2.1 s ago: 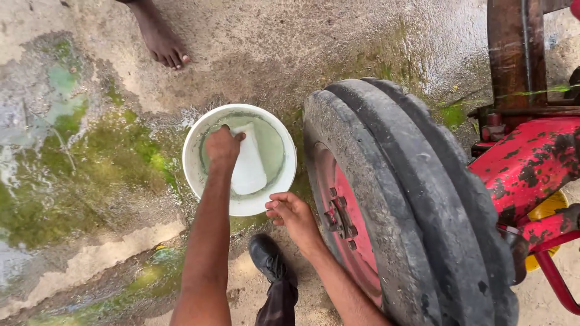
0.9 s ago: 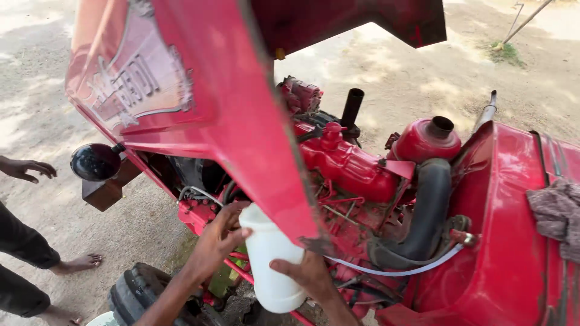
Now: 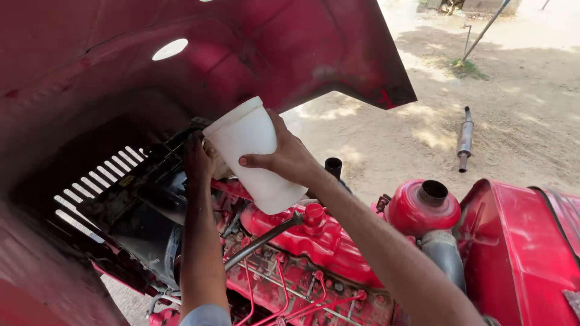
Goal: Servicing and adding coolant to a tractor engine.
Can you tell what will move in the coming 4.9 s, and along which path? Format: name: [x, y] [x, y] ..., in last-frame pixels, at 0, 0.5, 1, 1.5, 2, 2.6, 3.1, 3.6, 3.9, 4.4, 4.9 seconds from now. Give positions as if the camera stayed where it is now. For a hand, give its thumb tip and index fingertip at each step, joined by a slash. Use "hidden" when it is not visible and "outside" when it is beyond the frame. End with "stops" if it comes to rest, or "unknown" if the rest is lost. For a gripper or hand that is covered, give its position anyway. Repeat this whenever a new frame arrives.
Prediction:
white plastic jar: [256, 156] [250, 141] [248, 133] [249, 128] [255, 123] [248, 123] [246, 124] stops
left hand: [209, 146]/[194, 131] [205, 146]/[197, 138] [205, 147]/[204, 143] [213, 145]/[215, 142] [208, 147]/[209, 139] [215, 153]/[209, 141] [219, 143]/[216, 141] [215, 144]/[208, 140] [211, 147]/[212, 145] [215, 146]/[213, 142] [213, 144]/[216, 144]
right hand: [243, 161]/[272, 103] [240, 154]/[241, 100] [239, 147]/[239, 95] [241, 142]/[239, 92] [245, 138]/[245, 84] [238, 139]/[237, 85] [239, 143]/[232, 87] [238, 142]/[233, 85] [237, 141]/[232, 86] [240, 145]/[228, 90] [241, 145]/[224, 89]

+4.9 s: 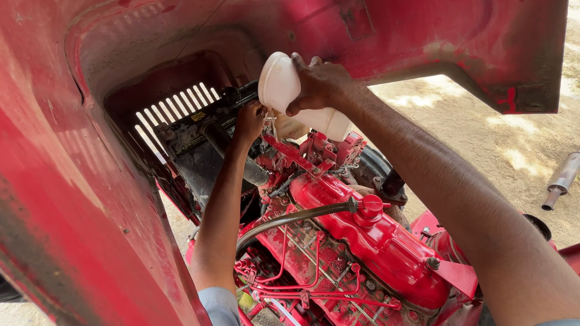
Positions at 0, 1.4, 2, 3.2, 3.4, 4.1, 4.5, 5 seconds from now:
white plastic jar: [304, 97] [301, 103] [303, 98] [307, 84] [315, 78] [336, 83] [331, 87] [325, 92]
left hand: [268, 107]/[271, 107] [262, 107]/[268, 102] [262, 115]/[268, 105] [271, 119]/[275, 113] [268, 106]/[267, 98] [268, 130]/[274, 115] [266, 132]/[268, 121] [270, 120]/[269, 123]
right hand: [292, 121]/[297, 51] [292, 127]/[290, 61] [291, 123]/[293, 53] [304, 113]/[276, 63] [308, 97]/[282, 55] [325, 114]/[310, 54] [317, 119]/[311, 55] [311, 119]/[313, 50]

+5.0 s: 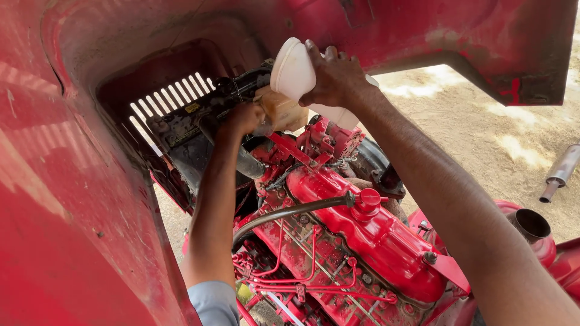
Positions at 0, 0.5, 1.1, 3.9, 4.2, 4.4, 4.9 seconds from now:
white plastic jar: [322, 84] [314, 87] [313, 87] hidden outside hidden hidden
left hand: [266, 113]/[265, 116] [271, 113]/[273, 105] [267, 112]/[271, 109] outside outside outside [520, 263]/[519, 291]

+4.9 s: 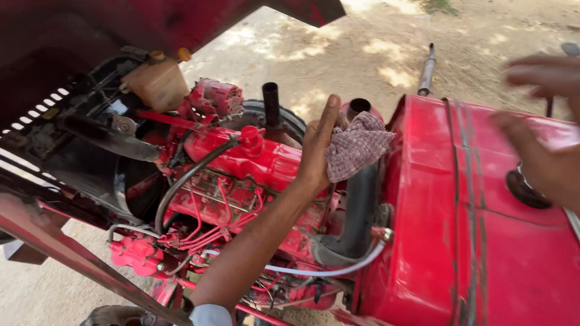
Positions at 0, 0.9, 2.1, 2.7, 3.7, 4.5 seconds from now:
mauve cloth rag: [356, 147] [274, 116] [193, 94] [163, 58] [190, 46] [206, 61]
left hand: [335, 107]/[347, 128] [285, 113]/[281, 105] [182, 90]/[184, 86] [163, 57]/[156, 53] [174, 57]/[170, 43] [167, 58]/[167, 57]

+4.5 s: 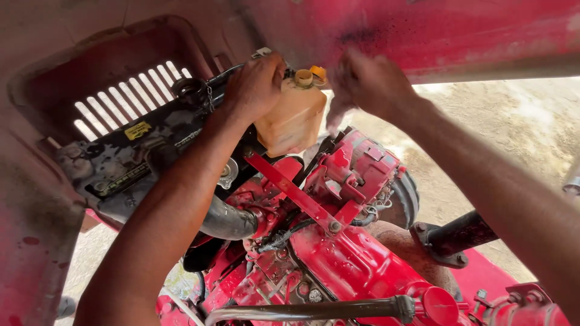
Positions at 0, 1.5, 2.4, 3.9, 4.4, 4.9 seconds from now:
mauve cloth rag: [340, 95] [285, 84] hidden [291, 142] [300, 115] [289, 166]
right hand: [341, 101]/[344, 100] [286, 113]/[281, 86] [289, 107]/[290, 92] [299, 138]/[281, 128] [297, 139]/[287, 132] [292, 155]/[288, 154]

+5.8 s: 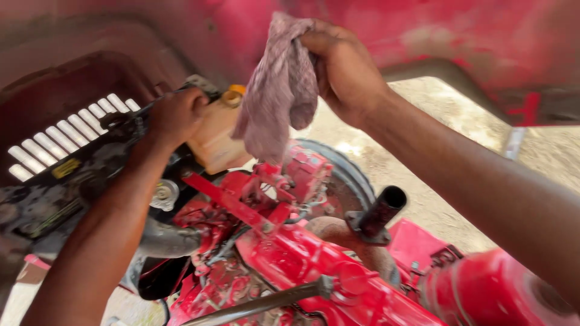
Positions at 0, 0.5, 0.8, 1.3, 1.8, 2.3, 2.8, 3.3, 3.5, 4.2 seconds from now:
mauve cloth rag: [276, 89] [431, 207] [451, 296] outside outside outside hidden hidden outside outside
left hand: [204, 106]/[200, 105] [217, 94]/[212, 95] [221, 113]/[233, 113] outside/[262, 322] outside outside unknown
right hand: [304, 35]/[287, 36] [438, 107]/[412, 113] [429, 203]/[399, 206] outside outside unknown

